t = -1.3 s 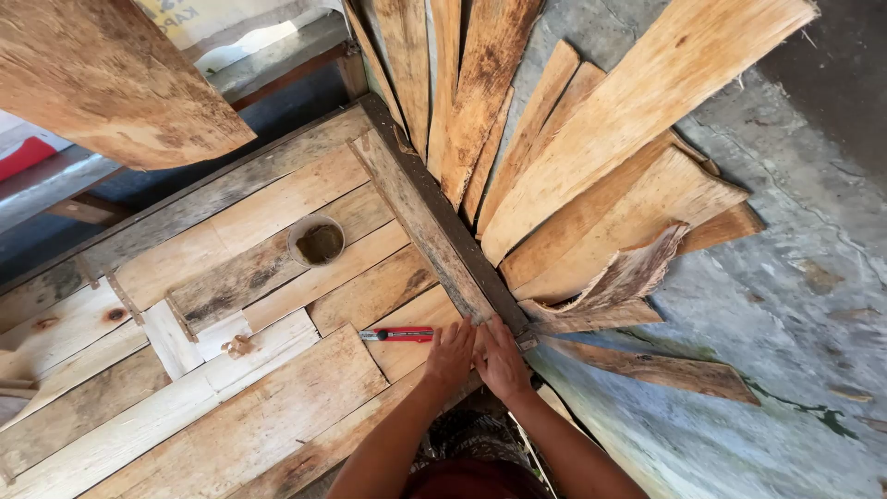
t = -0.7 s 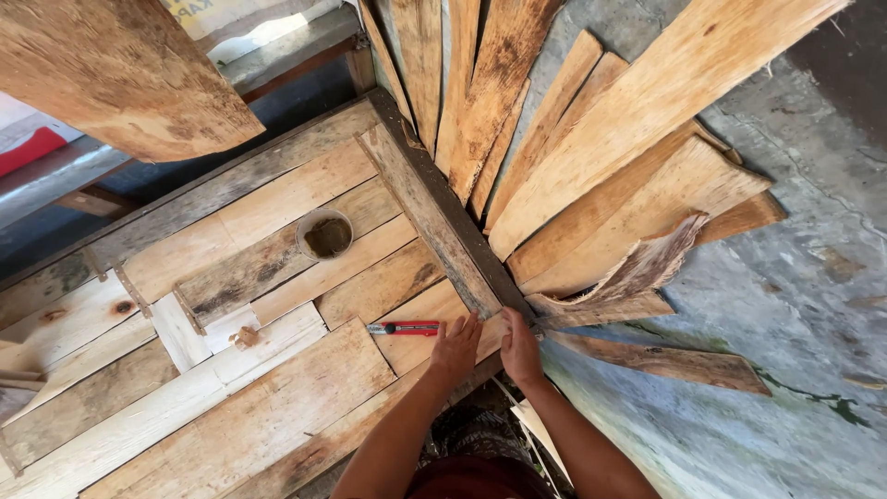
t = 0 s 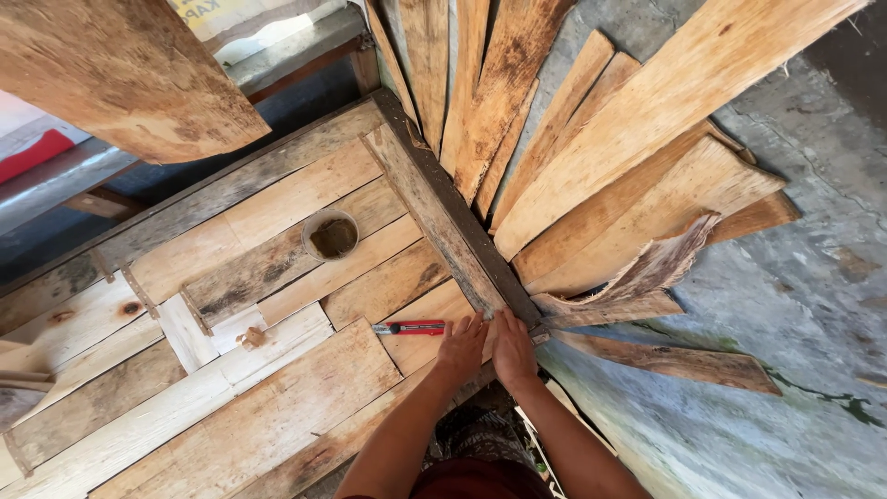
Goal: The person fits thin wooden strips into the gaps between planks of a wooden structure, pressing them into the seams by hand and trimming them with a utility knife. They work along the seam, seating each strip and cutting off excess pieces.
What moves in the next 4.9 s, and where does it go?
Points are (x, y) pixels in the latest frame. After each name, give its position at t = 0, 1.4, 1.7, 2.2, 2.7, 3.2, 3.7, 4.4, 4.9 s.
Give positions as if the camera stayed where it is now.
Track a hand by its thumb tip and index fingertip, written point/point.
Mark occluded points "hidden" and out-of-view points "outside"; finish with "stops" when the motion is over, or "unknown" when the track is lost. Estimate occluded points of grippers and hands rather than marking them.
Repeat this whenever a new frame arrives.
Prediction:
left hand: (477, 355)/(485, 321) (407, 248)/(400, 221) (377, 187)/(359, 161) (367, 183)/(350, 155) (362, 192)/(357, 153) (370, 181)/(362, 145) (368, 178)/(361, 145) (366, 175)/(360, 141) (368, 169)/(362, 131)
right hand: (501, 336)/(499, 310) (424, 246)/(427, 223) (405, 212)/(406, 190) (384, 177)/(386, 156) (380, 165)/(376, 143) (371, 161)/(368, 130) (370, 154)/(364, 125) (369, 151)/(369, 118) (373, 154)/(368, 118)

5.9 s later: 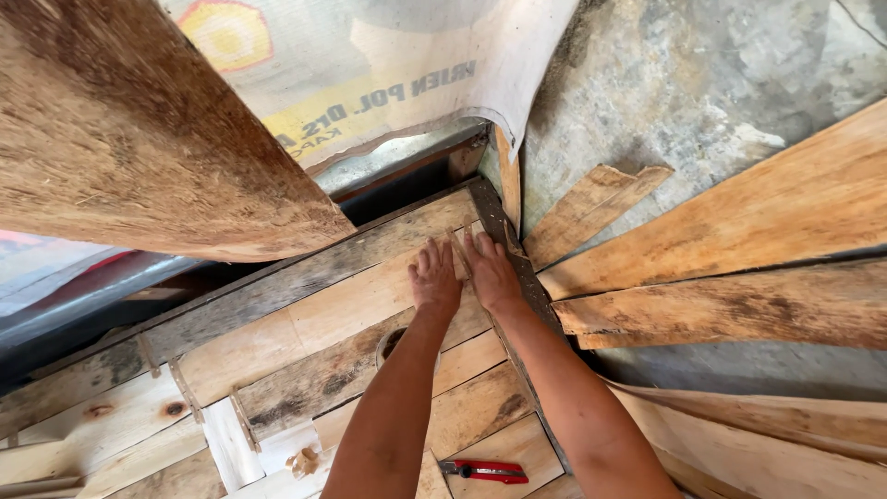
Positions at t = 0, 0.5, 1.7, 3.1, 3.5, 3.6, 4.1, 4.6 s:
red utility knife: (485, 471) (485, 471) (485, 471) (500, 487) (479, 491) (461, 495) outside outside
small roll of brown paper tape: (304, 462) (304, 462) (304, 462) (304, 462) (304, 462) (304, 462) (304, 462) (343, 480)
left hand: (463, 284)/(443, 239) (454, 284)/(449, 249) outside outside outside outside outside outside/(347, 498)
right hand: (482, 270)/(469, 231) (520, 321)/(507, 281) outside/(606, 482) outside outside outside outside outside

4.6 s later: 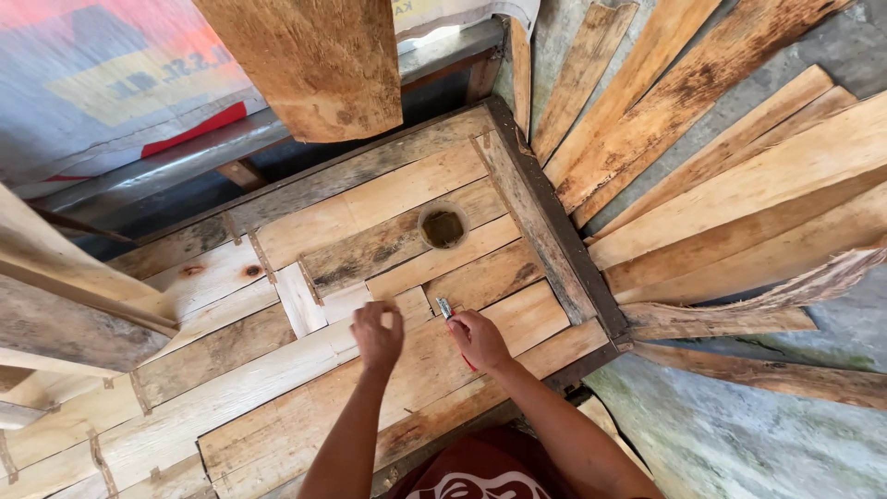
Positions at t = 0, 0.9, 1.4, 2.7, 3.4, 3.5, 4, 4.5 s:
small roll of brown paper tape: (385, 313) (479, 327) (485, 330) (460, 271) (450, 230) (450, 230) (454, 223) (449, 221)
left hand: (394, 310)/(394, 311) (486, 337)/(477, 346) (492, 333)/(492, 338) (454, 280)/(457, 282) (447, 222)/(446, 231) (446, 222)/(445, 229) (448, 219)/(447, 231) (447, 228)/(445, 238)
right hand: (451, 325)/(452, 325) (501, 316)/(506, 316) (498, 340)/(493, 328) (479, 245)/(478, 244) (453, 216)/(468, 207) (453, 214)/(468, 206) (451, 213)/(465, 210) (466, 199)/(473, 200)

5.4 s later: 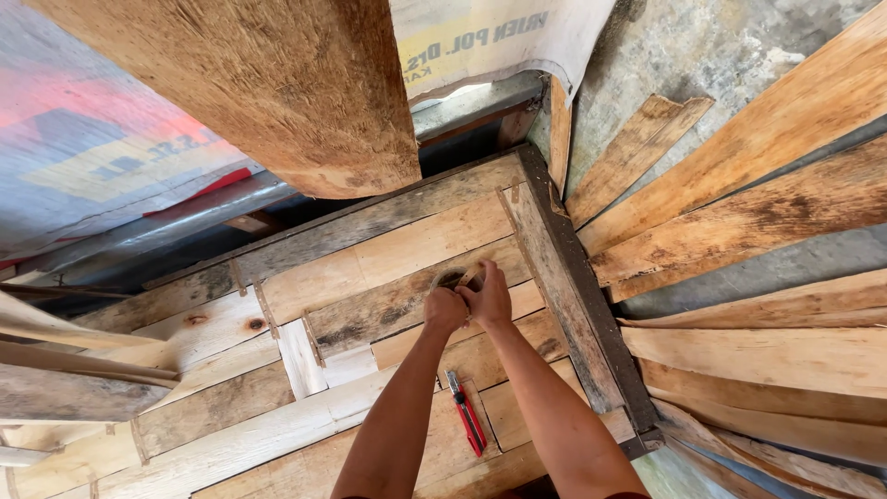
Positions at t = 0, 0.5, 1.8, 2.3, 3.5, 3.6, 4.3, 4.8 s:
small roll of brown paper tape: (459, 287) (448, 283) (460, 376) (461, 383) (512, 425) (528, 442) outside (648, 476)
left hand: (461, 291)/(455, 303) (464, 296)/(453, 310) (455, 380)/(461, 392) (455, 388)/(459, 400) (508, 431)/(506, 426) (526, 445)/(521, 445) outside (641, 474)/(641, 479)
right hand: (454, 290)/(482, 261) (455, 286)/(496, 267) (455, 291)/(489, 278) (459, 289)/(488, 275) (527, 324)/(530, 323) (545, 336)/(548, 335) (606, 395)/(610, 387) (587, 377)/(591, 371)

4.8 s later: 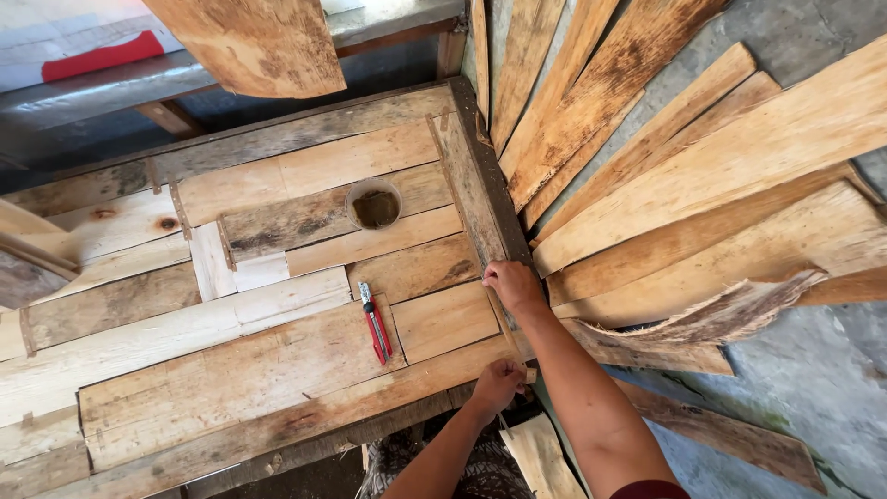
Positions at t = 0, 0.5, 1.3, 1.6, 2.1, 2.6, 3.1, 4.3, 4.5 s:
left hand: (523, 374)/(523, 379) (512, 366)/(505, 365) (511, 369)/(507, 366) (511, 368)/(507, 365) (511, 369)/(506, 365) (509, 366)/(506, 363) (493, 349)/(489, 328) (479, 324)/(471, 293) (476, 323)/(474, 290)

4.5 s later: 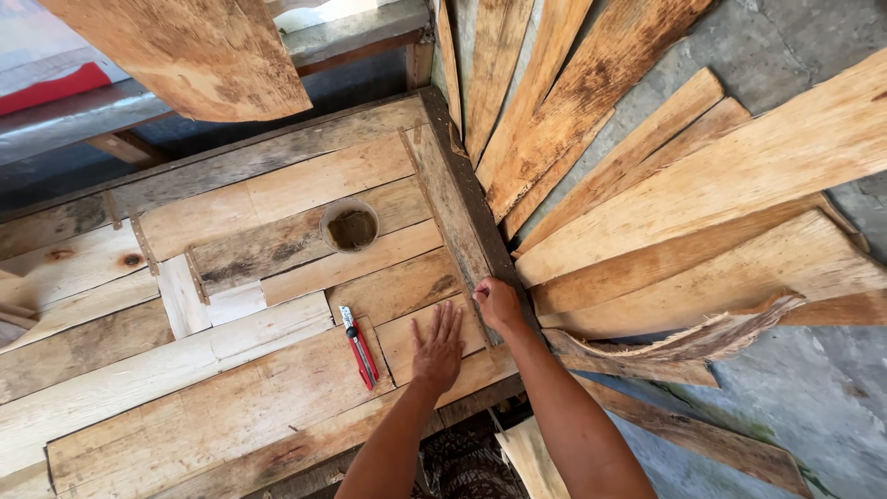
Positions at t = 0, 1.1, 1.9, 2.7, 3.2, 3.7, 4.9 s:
right hand: (475, 294)/(479, 292) (464, 282)/(481, 282) (467, 297)/(486, 295) (470, 303)/(486, 298) (472, 305)/(487, 299) (505, 327)/(503, 323) (506, 380)/(513, 376)

